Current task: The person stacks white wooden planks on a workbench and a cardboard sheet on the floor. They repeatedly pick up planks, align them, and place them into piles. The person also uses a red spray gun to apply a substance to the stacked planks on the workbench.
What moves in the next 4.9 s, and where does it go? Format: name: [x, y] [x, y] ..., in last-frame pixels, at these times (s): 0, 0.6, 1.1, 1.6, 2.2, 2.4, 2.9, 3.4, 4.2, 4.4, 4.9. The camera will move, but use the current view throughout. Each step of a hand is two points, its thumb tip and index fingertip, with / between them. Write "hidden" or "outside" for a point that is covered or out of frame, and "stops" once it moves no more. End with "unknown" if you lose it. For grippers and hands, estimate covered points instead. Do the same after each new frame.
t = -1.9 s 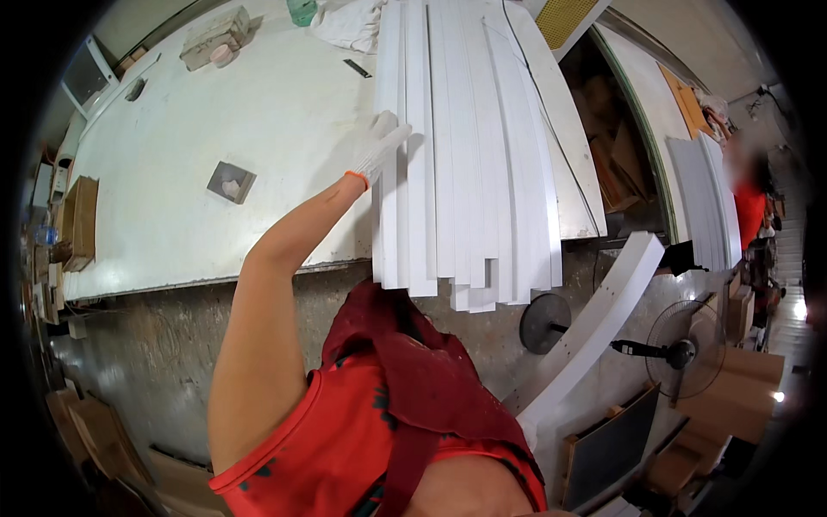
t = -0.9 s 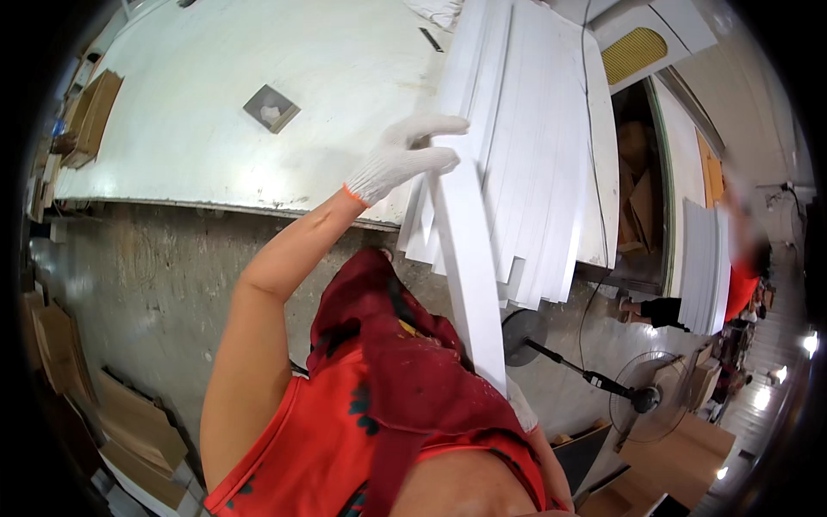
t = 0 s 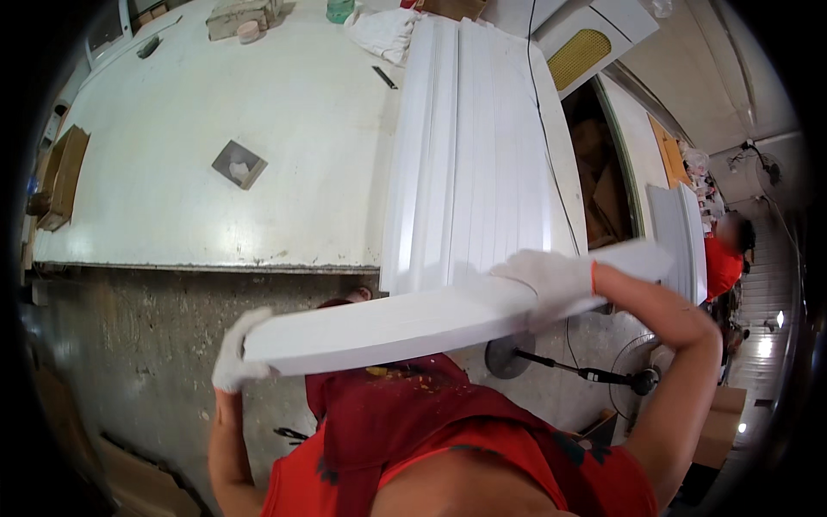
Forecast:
bundle of long white planks: [455, 314] [427, 180] [465, 172] [474, 155] [473, 151] [474, 151] [492, 169] [499, 179] [472, 177] stops
left hand: [274, 377]/[266, 314] [357, 368]/[315, 322] [381, 335]/[352, 284] [377, 311]/[374, 276] [387, 310]/[392, 281] [384, 310]/[384, 279] [426, 329]/[409, 274] [454, 327]/[455, 285] [414, 273]/[400, 238] [413, 251]/[403, 217] [423, 253]/[427, 224]
right hand: [533, 327]/[499, 290] [460, 149]/[425, 140] [467, 264]/[475, 224] [412, 248]/[444, 196] [423, 237]/[453, 188] [422, 239]/[453, 192] [452, 251]/[478, 231] [486, 251]/[499, 225] [457, 316]/[487, 275] [463, 313]/[486, 274] [487, 314]/[507, 277]

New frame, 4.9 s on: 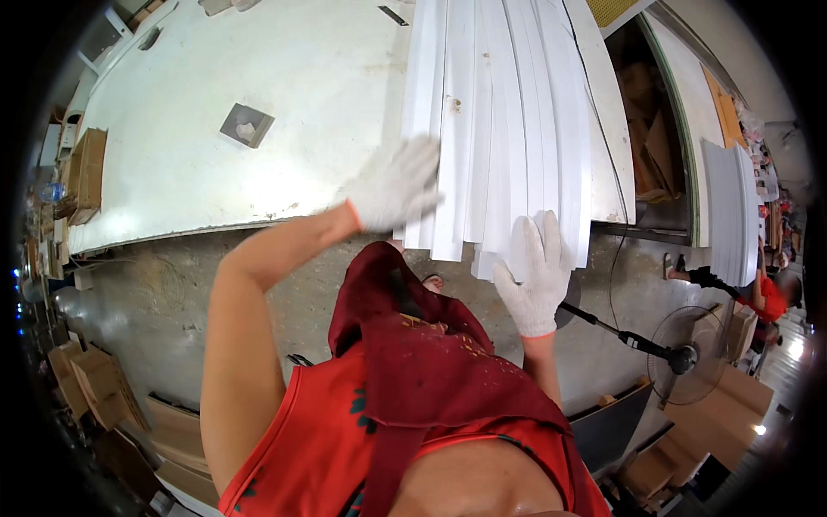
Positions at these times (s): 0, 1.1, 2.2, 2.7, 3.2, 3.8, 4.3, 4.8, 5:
red spray gun with hose: hidden hidden hidden hidden [82, 160] [82, 160] [82, 160] [58, 225] [62, 266]
left hand: [435, 196]/[438, 164] [333, 274]/[326, 257] [242, 350]/[248, 350] [237, 386]/[242, 384] [235, 381]/[240, 378] [98, 316]/[97, 312] [87, 209]/[86, 207] [73, 258]/[77, 255] [95, 306]/[98, 300]
right hand: [506, 265]/[528, 224] [505, 244]/[524, 209] [231, 303]/[226, 294] [164, 259]/[161, 260] [141, 312]/[142, 310] [118, 289]/[117, 286] [112, 263]/[113, 253] [104, 280]/[110, 268] [89, 281]/[102, 273]

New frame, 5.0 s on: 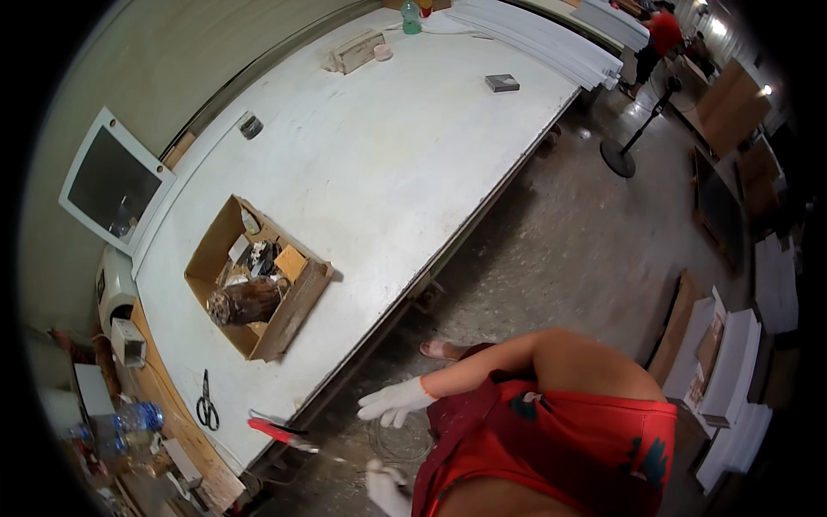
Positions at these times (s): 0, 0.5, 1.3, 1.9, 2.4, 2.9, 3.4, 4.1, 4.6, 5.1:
red spray gun with hose: [274, 430] [471, 303] [603, 100] [592, 90] [562, 67] [542, 51] [500, 41] [529, 47] [612, 83] [625, 85]
left hand: [381, 467]/[376, 458] [482, 412]/[486, 406] [532, 203]/[531, 197] [496, 144]/[496, 145] [498, 131]/[495, 131] [509, 122]/[507, 122] [501, 128]/[499, 127] [510, 122]/[509, 121] [528, 125]/[530, 126] [536, 128]/[538, 129]
right hand: [363, 412]/[361, 407] [456, 343]/[448, 331] [594, 99]/[592, 99] [580, 92]/[579, 94] [552, 69]/[552, 71] [533, 54]/[536, 55] [499, 48]/[501, 45] [528, 53]/[531, 53] [606, 100]/[608, 102] [618, 101]/[619, 105]

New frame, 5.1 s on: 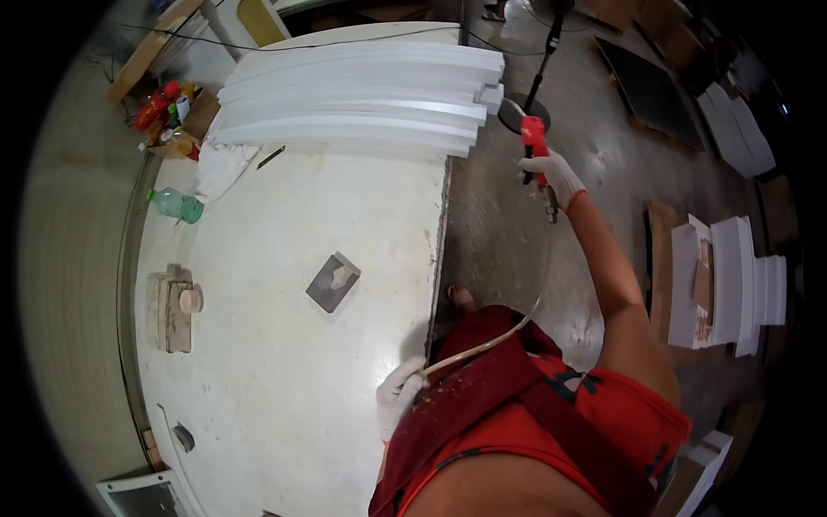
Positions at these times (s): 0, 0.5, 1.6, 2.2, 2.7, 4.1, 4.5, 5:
red spray gun with hose: [534, 138] [455, 63] [482, 94] [344, 137] [539, 193] [467, 306] [439, 416] [392, 514]
left hand: [417, 379]/[420, 362] [411, 332]/[413, 316] [395, 331]/[400, 311] [371, 389]/[367, 371] [384, 373]/[387, 356] [449, 474]/[429, 474] outside outside
right hand: [526, 165]/[529, 165] [448, 70]/[452, 80] [483, 105]/[480, 113] [356, 158]/[364, 158] [537, 200]/[529, 202] [467, 314]/[456, 295] [445, 417]/[432, 400] [399, 505]/[399, 500]

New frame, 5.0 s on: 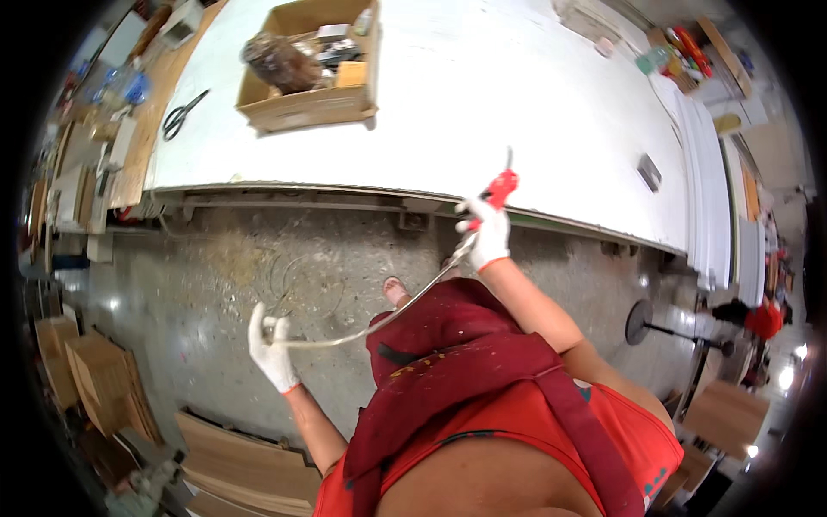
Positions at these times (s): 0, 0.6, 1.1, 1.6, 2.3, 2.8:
red spray gun with hose: [496, 194] [362, 221] [194, 230] [177, 137] [211, 86] [211, 86]
left hand: [286, 321]/[267, 304] [386, 284]/[377, 264] [260, 239]/[258, 235] [205, 167]/[210, 170] [294, 218]/[304, 215] [380, 263]/[384, 261]
right hand: [472, 204]/[475, 204] [371, 266]/[355, 198] [413, 195]/[399, 164] [417, 200]/[404, 170] [436, 257]/[430, 251] [433, 280]/[433, 282]

